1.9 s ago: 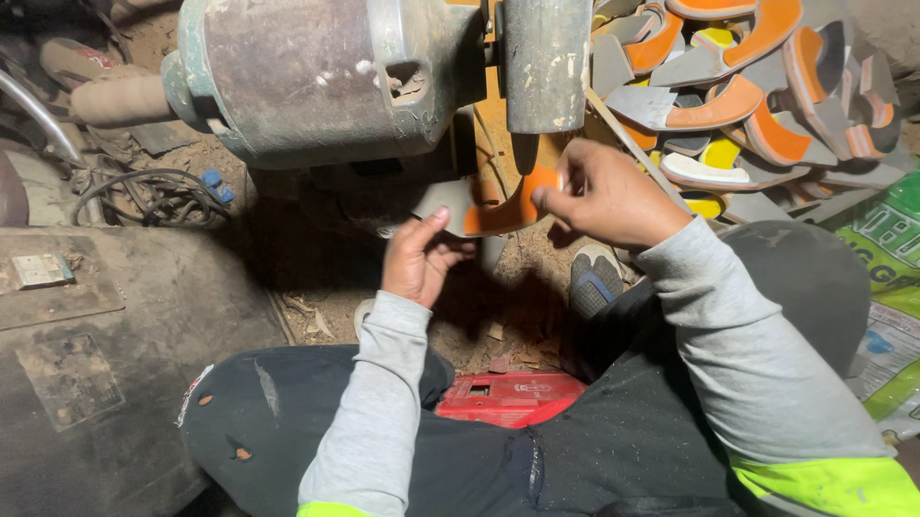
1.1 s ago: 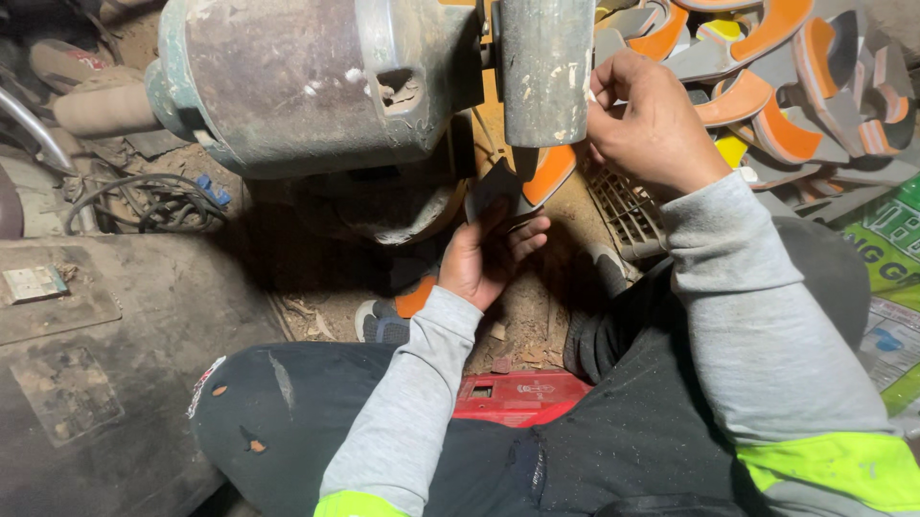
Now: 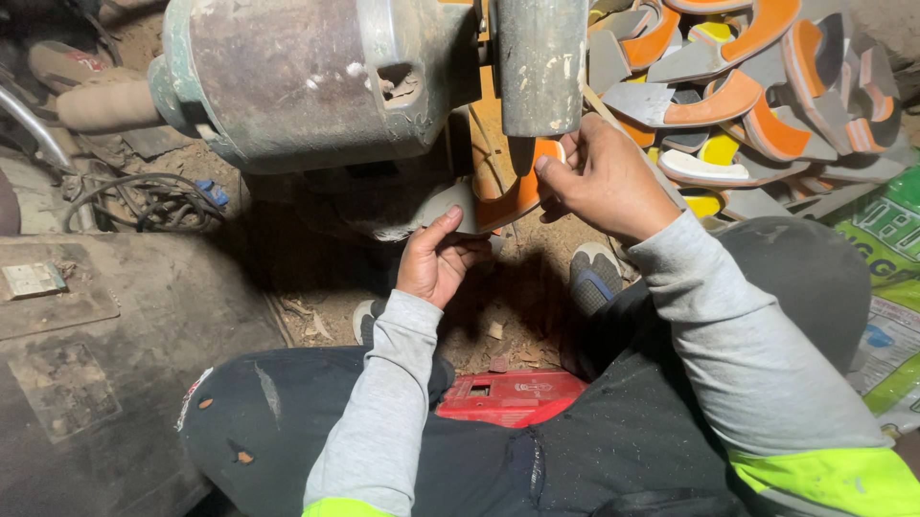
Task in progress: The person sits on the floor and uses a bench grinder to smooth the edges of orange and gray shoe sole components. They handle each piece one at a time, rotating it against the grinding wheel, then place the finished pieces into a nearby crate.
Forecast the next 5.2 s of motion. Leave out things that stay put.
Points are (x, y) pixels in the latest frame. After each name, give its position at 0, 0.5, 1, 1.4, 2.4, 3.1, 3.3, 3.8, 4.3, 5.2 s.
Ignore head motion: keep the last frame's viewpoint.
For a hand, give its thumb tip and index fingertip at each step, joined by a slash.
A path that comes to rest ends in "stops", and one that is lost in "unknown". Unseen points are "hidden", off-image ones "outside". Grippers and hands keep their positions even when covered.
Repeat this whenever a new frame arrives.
curved orange and gray sole piece: (499, 210) (491, 230) (497, 211) (495, 230) (506, 204) (503, 209) (519, 193) (502, 201) (478, 226) (529, 189)
left hand: (451, 212)/(469, 210) (441, 217)/(449, 204) (453, 207)/(466, 194) (452, 218)/(460, 199) (457, 206)/(472, 194) (456, 203)/(458, 183) (470, 199)/(485, 187) (448, 198)/(470, 202) (435, 237)/(435, 212) (491, 203)/(511, 189)
right hand: (544, 162)/(573, 161) (547, 207)/(567, 196) (544, 168)/(564, 156) (551, 200)/(568, 185) (553, 150)/(574, 141) (564, 193)/(575, 175) (569, 141)/(583, 132) (554, 155)/(564, 144) (534, 243)/(542, 215) (573, 109)/(574, 104)

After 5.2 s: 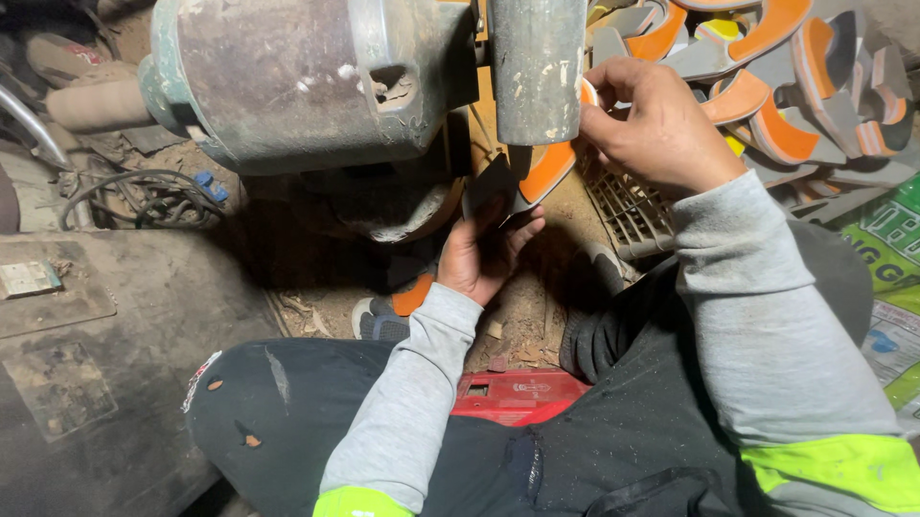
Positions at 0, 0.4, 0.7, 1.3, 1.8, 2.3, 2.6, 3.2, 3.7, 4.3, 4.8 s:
curved orange and gray sole piece: (529, 190) (527, 190) (520, 193) (502, 205) (494, 216) (443, 291) (452, 336) (648, 338) (888, 329) (880, 350) (872, 373)
curved orange and gray sole piece: hidden hidden hidden hidden hidden hidden hidden hidden hidden (488, 277) (561, 269)
left hand: (490, 204)/(511, 189) (485, 203)/(507, 184) (472, 202)/(493, 187) (452, 203)/(467, 195) (440, 206)/(454, 197) (420, 252)/(425, 230) (426, 257)/(441, 238) (483, 267)/(511, 278) (484, 285)/(476, 278) (499, 283)/(485, 279) (545, 239)/(586, 245)
right hand: (574, 109)/(576, 103) (573, 108)/(579, 106) (562, 122)/(570, 121) (547, 163)/(555, 137) (533, 188)/(555, 171) (512, 333)/(523, 300) (527, 395)/(526, 359) (665, 388)/(668, 337) (846, 337)/(872, 363) (878, 277)/(889, 261) (594, 281)/(583, 234)

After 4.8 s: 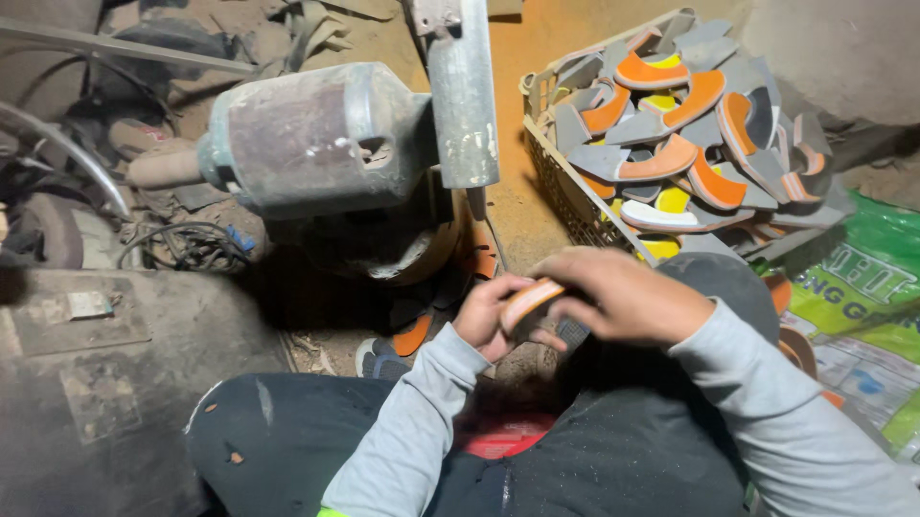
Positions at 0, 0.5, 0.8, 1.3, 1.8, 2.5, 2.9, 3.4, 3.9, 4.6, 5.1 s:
curved orange and gray sole piece: (529, 302) (554, 204) (553, 222) (546, 221) (550, 236) (546, 235) (539, 246) (549, 243) (535, 239) (532, 212) (525, 212)
left hand: (517, 277)/(554, 282) (582, 245)/(594, 236) (577, 244)/(592, 250) (568, 233)/(584, 241) (583, 272)/(592, 291) (571, 248)/(584, 257) (563, 289)/(567, 309) (575, 261)/(585, 272) (571, 280)/(571, 293) (595, 246)/(561, 230) (609, 221)/(592, 192)
right hand: (553, 310)/(542, 270) (529, 160)/(530, 174) (516, 169)/(521, 182) (511, 156)/(519, 156) (527, 188)/(532, 190) (513, 165)/(516, 163) (525, 210)/(520, 199) (510, 176)/(512, 169) (514, 194)/(513, 181) (515, 222)/(527, 191) (524, 222)/(519, 190)

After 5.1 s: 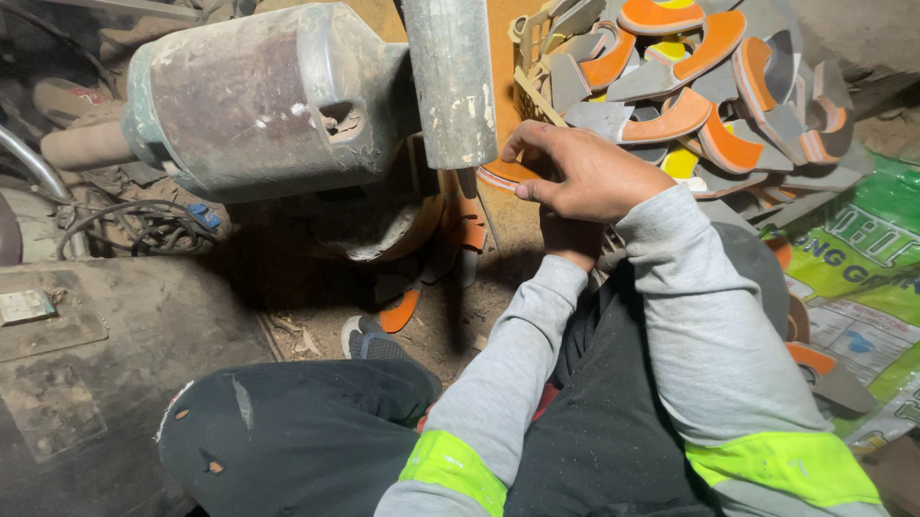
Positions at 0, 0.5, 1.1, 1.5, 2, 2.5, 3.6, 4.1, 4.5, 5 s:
curved orange and gray sole piece: (517, 178) (515, 171) (509, 167) (504, 170) (504, 180) (501, 187) (497, 194) (496, 187) (492, 191) (510, 180)
left hand: (607, 184)/(589, 152) (608, 170)/(588, 136) (605, 182)/(594, 148) (596, 202)/(586, 176) (580, 234)/(581, 211) (549, 237)/(558, 214) (506, 216)/(537, 207) (501, 203)/(531, 192) (516, 226)/(536, 227) (587, 246)/(585, 221)
right hand: (518, 192)/(512, 154) (513, 182)/(507, 143) (504, 179)/(507, 137) (502, 178)/(504, 132) (510, 159)/(502, 137) (510, 161)/(496, 130) (493, 140)/(491, 123) (487, 143)/(490, 121) (499, 148)/(486, 126) (527, 178)/(496, 146)

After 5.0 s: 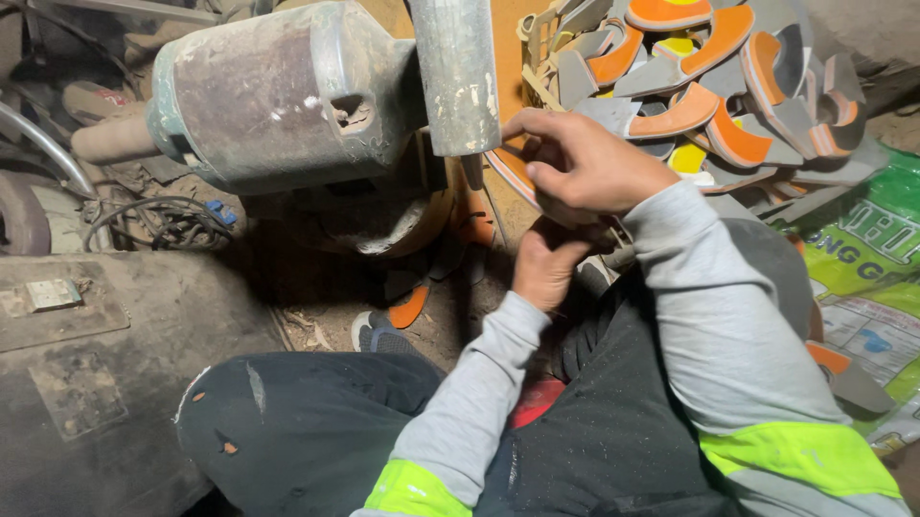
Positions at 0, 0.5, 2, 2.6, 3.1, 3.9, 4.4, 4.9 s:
curved orange and gray sole piece: (517, 175) (557, 209) (514, 159) (517, 149) (517, 165) (509, 172) (507, 172) (521, 187)
left hand: (594, 241)/(592, 217) (602, 251)/(592, 236) (597, 190)/(616, 174) (596, 201)/(606, 184) (556, 232)/(562, 201) (518, 202)/(529, 182) (515, 201)/(527, 180) (572, 226)/(577, 216)
right hand: (534, 172)/(504, 141) (564, 193)/(543, 186) (524, 173)/(533, 145) (516, 163)/(531, 133) (510, 149)/(529, 124) (504, 105)/(518, 106) (501, 99)/(518, 101) (505, 152)/(526, 149)

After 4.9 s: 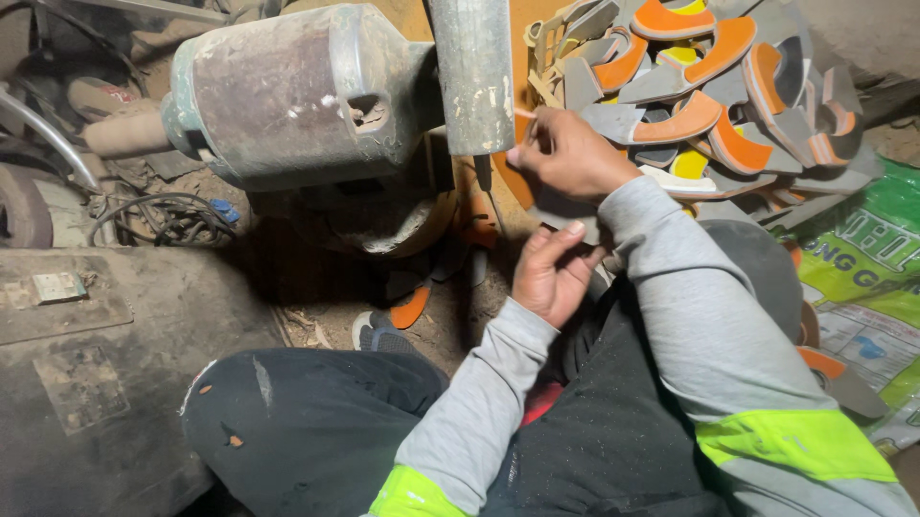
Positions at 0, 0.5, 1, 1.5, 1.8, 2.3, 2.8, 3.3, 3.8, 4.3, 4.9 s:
curved orange and gray sole piece: (526, 190) (535, 212) (515, 184) (514, 172) (519, 168) (513, 174) (532, 187) (520, 161) (539, 185) (525, 164) (524, 157)
left hand: (577, 229)/(581, 219) (545, 262)/(547, 247) (542, 227)/(552, 217) (525, 203)/(539, 200) (523, 192)/(535, 191) (533, 210)/(544, 209) (583, 220)/(593, 219) (620, 202)/(631, 183) (631, 220)/(629, 209) (667, 194)/(671, 179) (637, 204)/(646, 193)
right hand: (512, 155)/(532, 153) (546, 192)/(556, 195) (507, 146)/(529, 149) (512, 114)/(530, 128) (506, 104)/(526, 121) (508, 122)/(530, 133) (514, 154)/(534, 144) (540, 166)/(536, 137) (549, 179)/(546, 137) (539, 168)/(535, 148) (524, 146)/(544, 132)

